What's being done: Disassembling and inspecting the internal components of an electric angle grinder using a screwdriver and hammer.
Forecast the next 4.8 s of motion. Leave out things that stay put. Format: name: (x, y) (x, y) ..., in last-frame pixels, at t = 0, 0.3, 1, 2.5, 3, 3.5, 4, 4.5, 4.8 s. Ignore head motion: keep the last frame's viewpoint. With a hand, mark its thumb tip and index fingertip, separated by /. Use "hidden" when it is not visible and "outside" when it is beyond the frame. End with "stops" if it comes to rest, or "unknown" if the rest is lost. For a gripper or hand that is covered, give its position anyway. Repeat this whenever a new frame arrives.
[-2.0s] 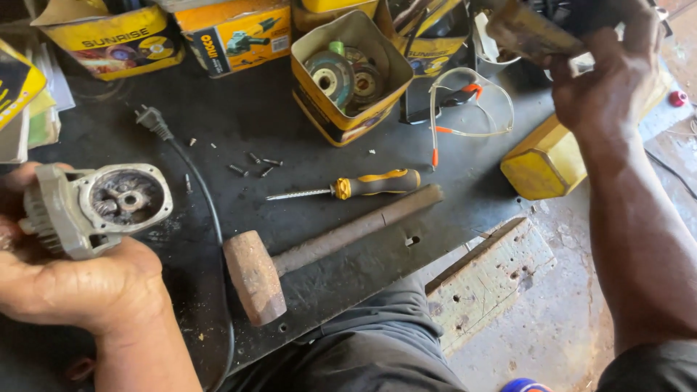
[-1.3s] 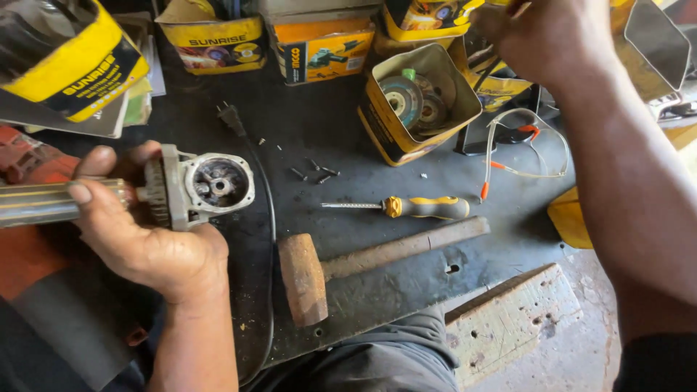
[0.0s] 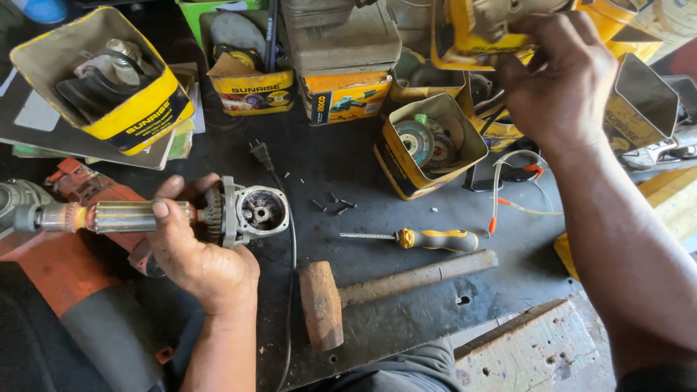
grinder armature with gear housing: (212, 213) (210, 214) (215, 213) (219, 211) (220, 212) (215, 210) (226, 208) (235, 206) (233, 208)
yellow Sunrise tin with metal parts: (490, 30) (478, 32) (445, 54) (447, 71) stops
left hand: (162, 206)/(178, 184) (155, 209)/(176, 184) (163, 208)/(182, 185) (167, 203)/(184, 183) (167, 205)/(186, 184) (158, 209)/(181, 183) (178, 203)/(190, 186) (191, 199)/(201, 184) (186, 201)/(199, 184)
right hand: (504, 57)/(519, 27) (475, 73)/(486, 48) (464, 64)/(477, 34) (558, 44)/(576, 18) unknown

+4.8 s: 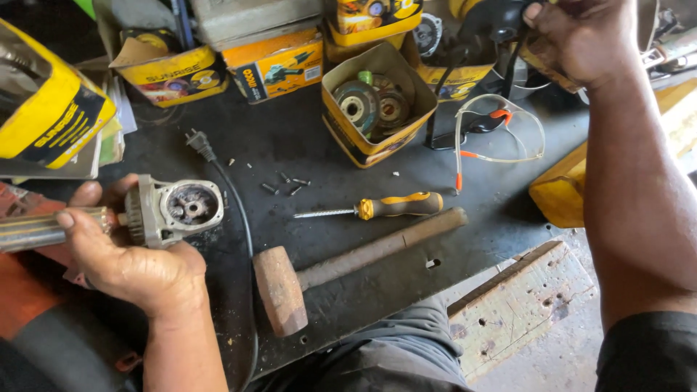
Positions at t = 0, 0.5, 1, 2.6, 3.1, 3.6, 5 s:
grinder armature with gear housing: (137, 215) (126, 218) (118, 220) (160, 224) (133, 224) (145, 220) (145, 223)
metal spindle and gear cover assembly: hidden hidden hidden hidden (269, 144) (269, 153) (239, 201)
yellow and black round tool with black bracket: (492, 15) (531, 15) (520, 42) hidden hidden hidden hidden
left hand: (65, 219)/(91, 196) (50, 224)/(79, 199) (41, 232)/(70, 204) (102, 206)/(131, 176) (67, 215)/(99, 181) (81, 211)/(117, 177) (75, 224)/(103, 179)
right hand: (531, 7)/(550, 18) (553, 13)/(579, 9) (535, 0)/(572, 6) unknown

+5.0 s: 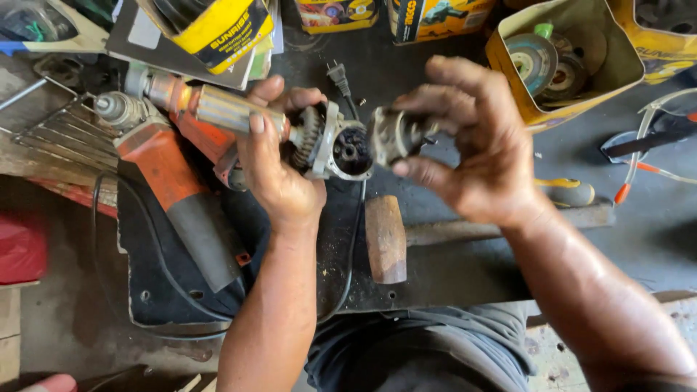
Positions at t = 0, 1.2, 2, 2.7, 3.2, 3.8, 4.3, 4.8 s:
grinder armature with gear housing: (305, 136) (313, 150) (307, 163) (277, 154) (297, 168) (268, 171) (255, 172) (261, 165)
metal spindle and gear cover assembly: (399, 136) (370, 172) (367, 187) (333, 174) (356, 189) (331, 184) (323, 178) (324, 172)
left hand: (256, 119)/(280, 84) (261, 144)/(287, 101) (248, 164)/(277, 115) (217, 147)/(250, 103) (228, 180)/(257, 116) (189, 190)/(218, 123) (182, 199)/(203, 123) (185, 178)/(212, 118)
right hand: (398, 172)/(439, 70) (357, 217)/(398, 126) (355, 214)/(379, 153) (354, 217)/(379, 144) (353, 217)/(378, 145) (354, 217)/(370, 152) stops

